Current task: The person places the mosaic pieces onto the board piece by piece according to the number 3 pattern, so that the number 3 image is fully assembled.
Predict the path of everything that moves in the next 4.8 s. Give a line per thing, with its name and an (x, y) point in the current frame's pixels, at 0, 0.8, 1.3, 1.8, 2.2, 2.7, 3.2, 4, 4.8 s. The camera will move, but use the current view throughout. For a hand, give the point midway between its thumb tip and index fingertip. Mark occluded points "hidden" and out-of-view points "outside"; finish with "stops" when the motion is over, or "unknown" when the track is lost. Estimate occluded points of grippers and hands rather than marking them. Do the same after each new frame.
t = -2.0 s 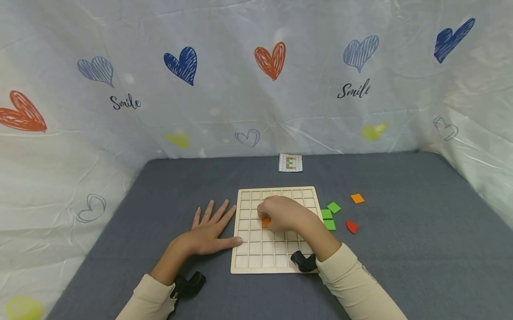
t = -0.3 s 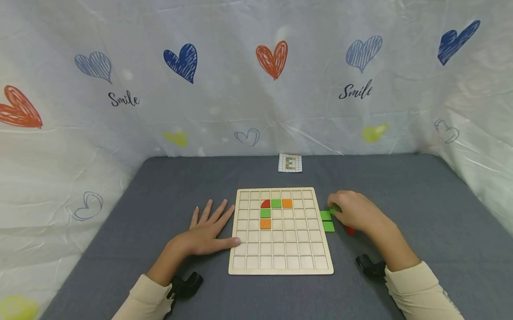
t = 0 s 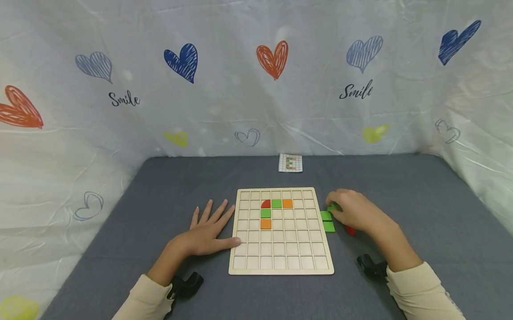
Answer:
green square tile: (333, 208) (318, 216) (312, 221) (305, 222) (299, 224) (293, 224) (288, 225) (279, 225) (278, 224)
right hand: (328, 209) (319, 217) (314, 222) (306, 223) (299, 224) (293, 223) (289, 225) (285, 228) (305, 238)

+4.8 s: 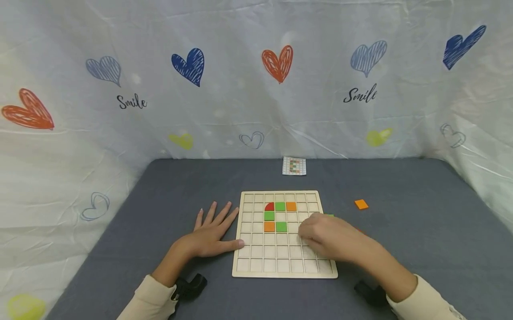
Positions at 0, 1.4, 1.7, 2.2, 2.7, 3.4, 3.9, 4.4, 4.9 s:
green square tile: hidden (332, 229) (333, 230) (335, 232) (324, 236) (305, 239) (291, 241) (276, 244) (269, 242)
right hand: (308, 241) (329, 228) (331, 235) (333, 235) (322, 238) (307, 240) (292, 241) (278, 245) (274, 244)

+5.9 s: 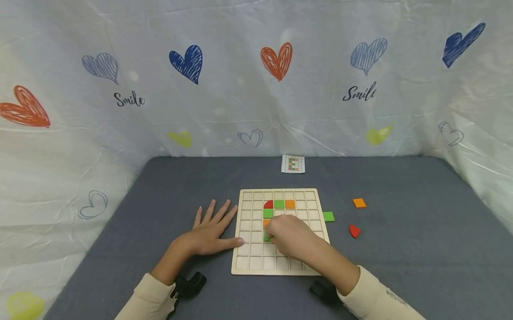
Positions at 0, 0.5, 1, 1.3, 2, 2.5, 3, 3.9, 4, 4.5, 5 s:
red quarter-circle tile: (354, 231) (354, 231) (354, 231) (354, 231) (354, 231) (352, 229) (344, 224) (327, 226) (323, 226) (300, 234) (284, 244)
right hand: (275, 241) (270, 257) (267, 265) (265, 268) (303, 253) (351, 229) (348, 224) (328, 230) (323, 231) (301, 237) (286, 246)

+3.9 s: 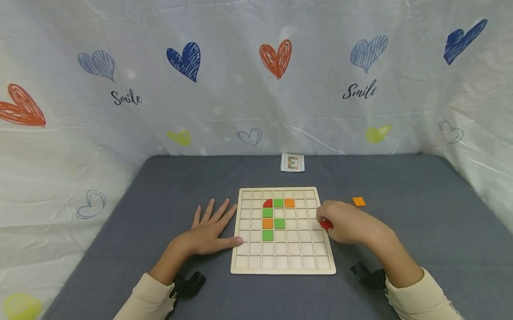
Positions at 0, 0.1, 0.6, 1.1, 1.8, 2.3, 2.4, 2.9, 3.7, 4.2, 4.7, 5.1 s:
red quarter-circle tile: (326, 225) (322, 225) (299, 234) (284, 243) (270, 250) stops
right hand: (327, 229) (323, 230) (301, 236) (285, 246) (270, 255) (265, 252) (265, 252) (265, 253) (287, 237) (324, 215) (327, 216) (328, 218)

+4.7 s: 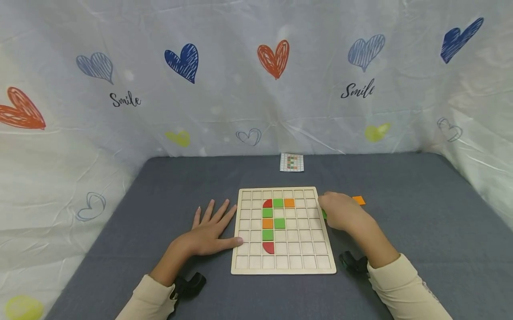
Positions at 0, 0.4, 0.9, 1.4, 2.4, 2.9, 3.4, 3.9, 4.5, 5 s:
green square tile: (325, 214) (326, 216) (329, 216) (312, 230) (280, 249) stops
orange square tile: (359, 200) (359, 200) (359, 200) (359, 200) (359, 200) (359, 200) (358, 203) (356, 205) (351, 205) (328, 214)
right hand: (327, 216) (327, 217) (332, 220) (316, 233) (282, 253) (282, 249) (343, 202) (354, 205) (346, 208) (324, 218)

